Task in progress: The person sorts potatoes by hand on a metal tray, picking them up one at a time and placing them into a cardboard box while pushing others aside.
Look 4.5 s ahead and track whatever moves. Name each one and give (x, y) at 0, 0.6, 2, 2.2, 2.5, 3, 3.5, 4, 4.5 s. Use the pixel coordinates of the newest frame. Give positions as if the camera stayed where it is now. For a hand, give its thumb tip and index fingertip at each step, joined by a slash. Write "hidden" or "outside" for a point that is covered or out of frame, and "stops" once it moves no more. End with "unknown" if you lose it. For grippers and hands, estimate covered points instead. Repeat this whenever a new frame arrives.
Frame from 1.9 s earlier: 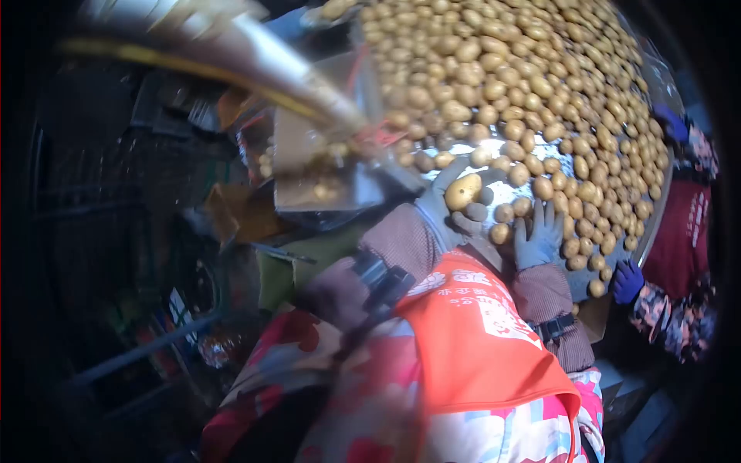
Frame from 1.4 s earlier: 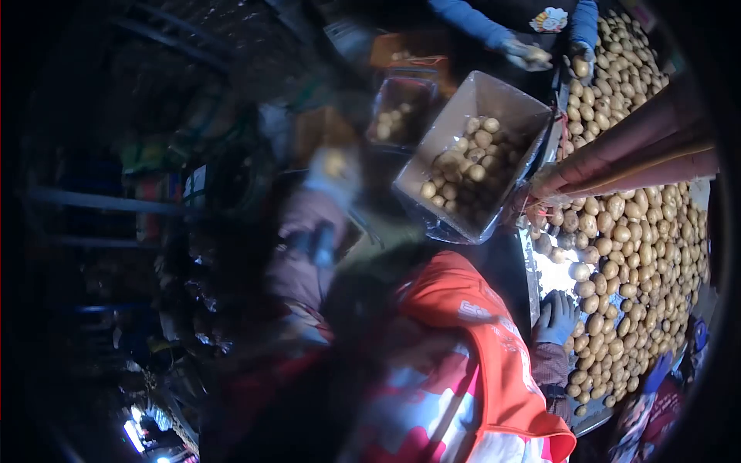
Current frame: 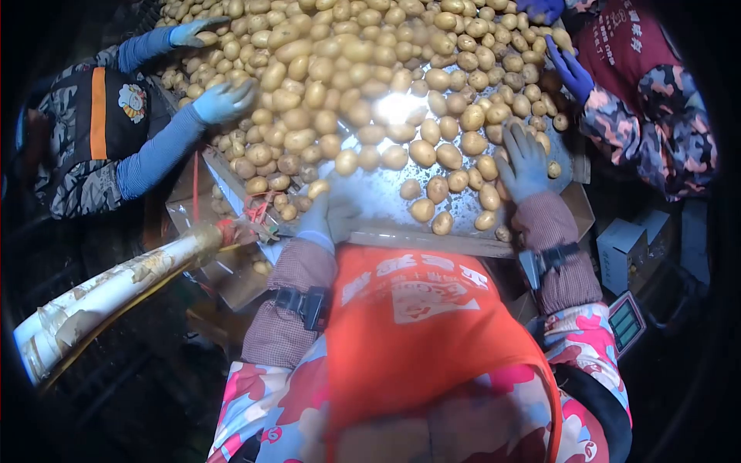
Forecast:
handful of yellow potatoes: hidden hidden (284, 293) (227, 283) hidden hidden hidden hidden hidden
round yellow potato: hidden hidden hidden hidden hidden hidden (428, 191) (417, 229) (247, 291)
left hand: (322, 190)/(350, 197) (344, 212)/(356, 194) (270, 279)/(273, 282) (223, 272)/(226, 268) (247, 258)/(267, 250) (367, 217)/(396, 222) (437, 175)/(450, 170) (442, 206)/(450, 194) (230, 273)/(244, 261)
right hand: (501, 158)/(505, 129) (456, 119)/(467, 90) (505, 112)/(512, 82) (474, 134)/(497, 107) (510, 185)/(516, 168) (507, 74)/(517, 58) (503, 105)/(502, 92) (498, 150)/(493, 132) (504, 176)/(516, 149)

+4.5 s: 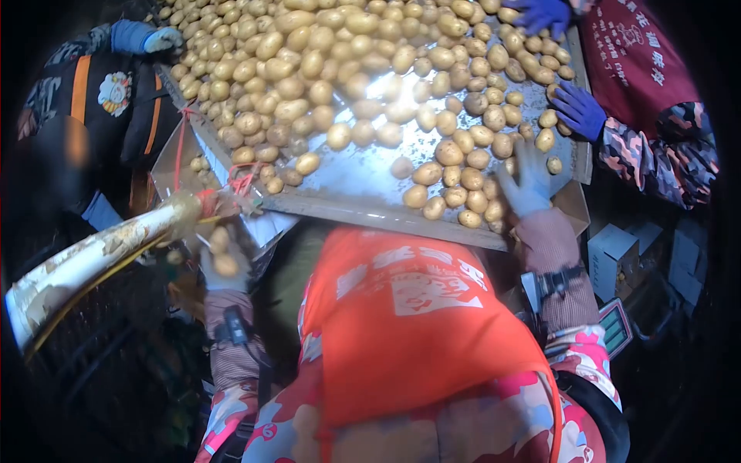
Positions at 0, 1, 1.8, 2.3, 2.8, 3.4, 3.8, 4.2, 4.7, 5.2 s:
round yellow potato: hidden hidden hidden (405, 183) (388, 211) hidden hidden hidden hidden hidden
oval yellow potato: hidden hidden hidden hidden hidden hidden hidden hidden (382, 225) (355, 238)
left hand: (208, 245)/(224, 233) (368, 233)/(391, 216) (371, 187)/(371, 174) (293, 232)/(306, 231) (399, 234)/(400, 174) (345, 175)/(348, 172) (338, 174)/(346, 175) (331, 176)/(342, 175) (387, 201)/(404, 200) (374, 237)/(381, 228)
right hand: (503, 166)/(519, 139) (413, 189)/(410, 178) (413, 209)/(409, 181) (402, 200)/(411, 173) (497, 169)/(518, 151) (529, 131)/(538, 112) (481, 193)/(483, 173) (498, 80)/(504, 67) (536, 110)/(540, 93) (524, 110)/(543, 98)

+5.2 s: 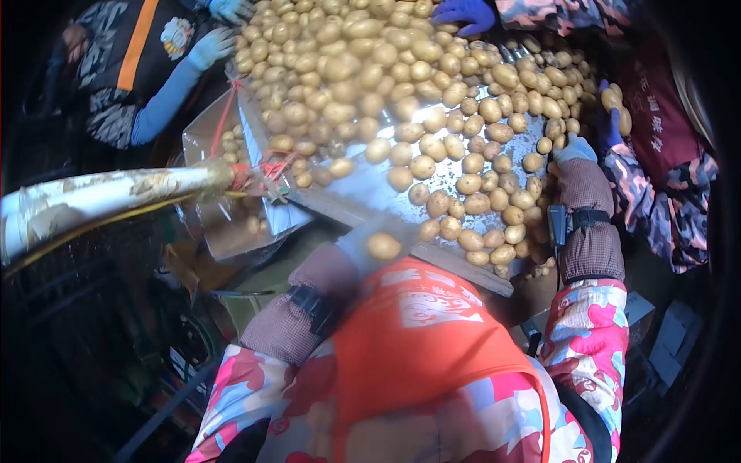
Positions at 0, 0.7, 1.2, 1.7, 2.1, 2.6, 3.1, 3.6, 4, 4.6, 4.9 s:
oval yellow potato: (383, 245) (241, 251) hidden hidden hidden hidden hidden hidden hidden hidden hidden
oval yellow potato: hidden hidden (445, 114) (222, 229) hidden hidden hidden hidden hidden hidden hidden
round yellow potato: hidden hidden hidden (357, 181) (357, 181) (357, 181) (235, 231) hidden hidden hidden hidden
oval yellow potato: hidden hidden hidden hidden hidden hidden hidden hidden hidden (359, 164) (377, 219)
oval yellow potato: hidden hidden hidden hidden hidden hidden hidden hidden hidden (448, 120) (372, 164)
left hand: (403, 246)/(411, 240) (223, 227)/(238, 215) (350, 224)/(366, 221) (266, 232)/(265, 222) (331, 190)/(348, 193) (347, 186)/(359, 183) (254, 225)/(255, 227) (309, 152)/(325, 148) (341, 86)/(340, 73) (361, 152)/(376, 148) (366, 184)/(387, 185)
right hand: (551, 148)/(568, 139) (448, 103)/(446, 92) (435, 122)/(454, 110) (479, 140)/(485, 135) (415, 192)/(411, 169) (421, 98)/(421, 71) (330, 112)/(312, 95) (384, 150)/(373, 126) (417, 172)/(408, 139) (441, 121)/(442, 106) (366, 167)/(372, 141)

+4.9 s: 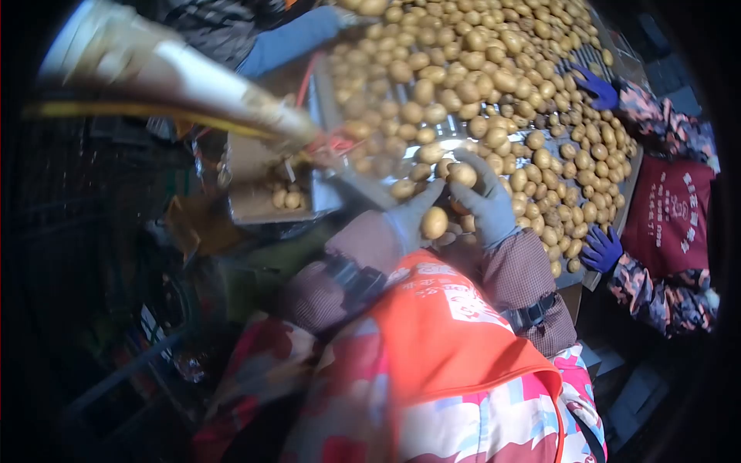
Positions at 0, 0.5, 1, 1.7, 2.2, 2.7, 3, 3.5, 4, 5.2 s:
oval yellow potato: (434, 222) (341, 247) (237, 279) hidden hidden hidden hidden hidden hidden hidden
oval yellow potato: (462, 175) (351, 220) (228, 259) hidden hidden hidden hidden hidden hidden hidden
oval yellow potato: hidden (376, 190) (242, 262) hidden hidden hidden hidden hidden hidden hidden
round yellow potato: hidden hidden hidden hidden hidden hidden hidden hidden (396, 235) (297, 233)
left hand: (436, 188)/(450, 194) (327, 206)/(363, 214) (213, 259)/(228, 239) (325, 206)/(346, 216) (434, 171)/(439, 190) (417, 206)/(429, 207) (441, 181)/(438, 168) (458, 158)/(456, 135) (400, 212)/(414, 200) (311, 207)/(323, 197)
right hand: (462, 177)/(463, 154) (384, 176)/(366, 176) (369, 224)/(360, 193) (439, 217)/(445, 193) (533, 269)/(549, 254) (556, 190)/(572, 172) (549, 239)/(558, 220) (545, 205)/(554, 186) (472, 196)/(475, 174) (506, 103)/(509, 76)

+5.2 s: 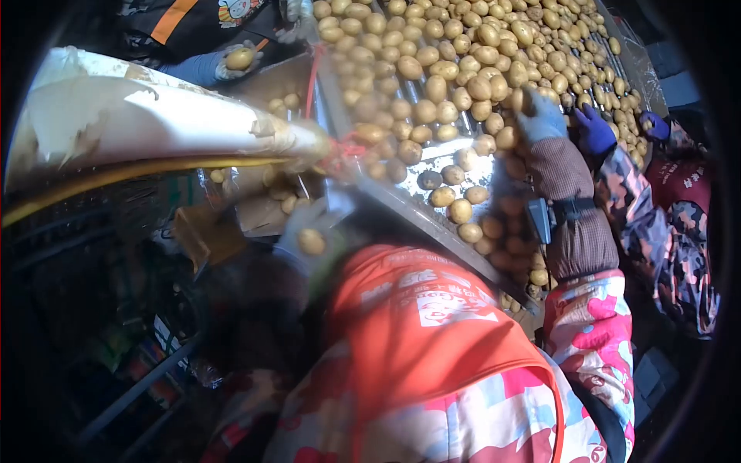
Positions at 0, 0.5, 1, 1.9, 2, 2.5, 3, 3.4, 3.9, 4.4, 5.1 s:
round yellow potato: (310, 242) (361, 256) (237, 259) hidden hidden hidden hidden hidden hidden hidden hidden
large oblong yellow potato: (521, 102) (375, 225) (236, 233) hidden hidden hidden hidden hidden hidden hidden hidden
small tan potato: hidden hidden hidden hidden hidden hidden hidden (483, 258) (473, 257) (447, 236) (447, 239)
small round yellow potato: hidden hidden hidden hidden hidden hidden hidden hidden (489, 245) (462, 219) (460, 222)
left hand: (322, 217)/(332, 205) (376, 222)/(398, 212) (254, 234)/(251, 215) (445, 205)/(451, 219) (461, 205)/(466, 220) (452, 193)/(452, 207) (472, 210)/(469, 219) (494, 241)/(501, 250) (493, 239)/(499, 239) (460, 210)/(475, 215) (460, 201)/(470, 216)
right hand: (518, 113)/(524, 84) (462, 205)/(467, 184) (458, 223)/(464, 198) (521, 260)/(531, 252) (534, 270)/(547, 264) (557, 253)/(567, 233) (565, 247)/(572, 233) (521, 245)/(524, 231) (589, 200)/(594, 193) (564, 222)/(568, 208) (577, 202)/(586, 190)

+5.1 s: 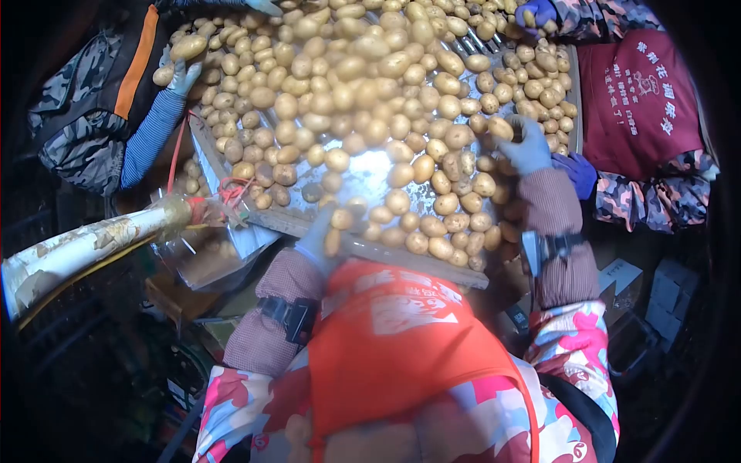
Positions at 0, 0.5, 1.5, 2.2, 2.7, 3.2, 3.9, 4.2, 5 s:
small tan potato: (332, 242) (341, 249) (252, 319) (260, 324) hidden hidden hidden hidden hidden
small round yellow potato: (342, 219) (353, 226) (244, 301) (250, 312) (230, 331) hidden hidden hidden hidden
large oval yellow potato: (500, 128) (531, 188) (251, 311) (164, 328) hidden hidden hidden hidden hidden
left hand: (330, 198)/(353, 209) (346, 206)/(368, 220) (245, 309)/(248, 293) (240, 309)/(246, 300) (214, 321)/(222, 309) (185, 290)/(201, 287) (351, 198)/(360, 213) (342, 189)/(353, 210) (337, 190)/(346, 205)
right hand: (493, 139)/(503, 120) (523, 179)/(524, 165) (224, 294)/(234, 299) (166, 332)/(164, 326) (193, 323)/(178, 323) (308, 252)/(302, 239) (471, 261)/(494, 246) (442, 244)/(456, 224) (453, 162)/(460, 138)

